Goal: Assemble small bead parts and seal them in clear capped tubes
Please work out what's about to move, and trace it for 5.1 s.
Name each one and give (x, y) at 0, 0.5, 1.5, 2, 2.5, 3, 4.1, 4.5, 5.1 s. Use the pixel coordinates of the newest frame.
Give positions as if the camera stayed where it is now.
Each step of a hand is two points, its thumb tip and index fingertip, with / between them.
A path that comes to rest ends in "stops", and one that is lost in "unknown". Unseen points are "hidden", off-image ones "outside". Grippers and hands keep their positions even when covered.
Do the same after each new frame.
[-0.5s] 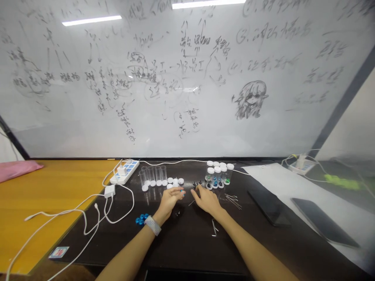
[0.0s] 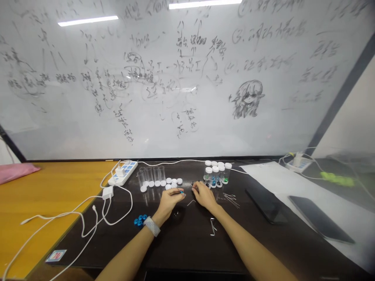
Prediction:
small black stem part: (193, 185) (185, 190) (186, 190) (187, 189) (186, 191) (186, 190) (189, 194) (189, 193) (187, 190)
right hand: (194, 189)/(193, 189) (186, 192)/(187, 191) (186, 193)/(187, 190) (188, 191)/(187, 188) (188, 192)/(187, 193) (189, 189)/(187, 189) (192, 186)/(191, 201) (192, 187)/(190, 205) (190, 190)/(190, 195)

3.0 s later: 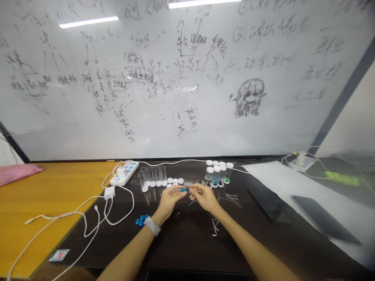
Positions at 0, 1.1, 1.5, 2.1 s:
right hand: (190, 189)/(188, 189) (193, 186)/(192, 201) (193, 187)/(192, 205) (191, 190)/(191, 195)

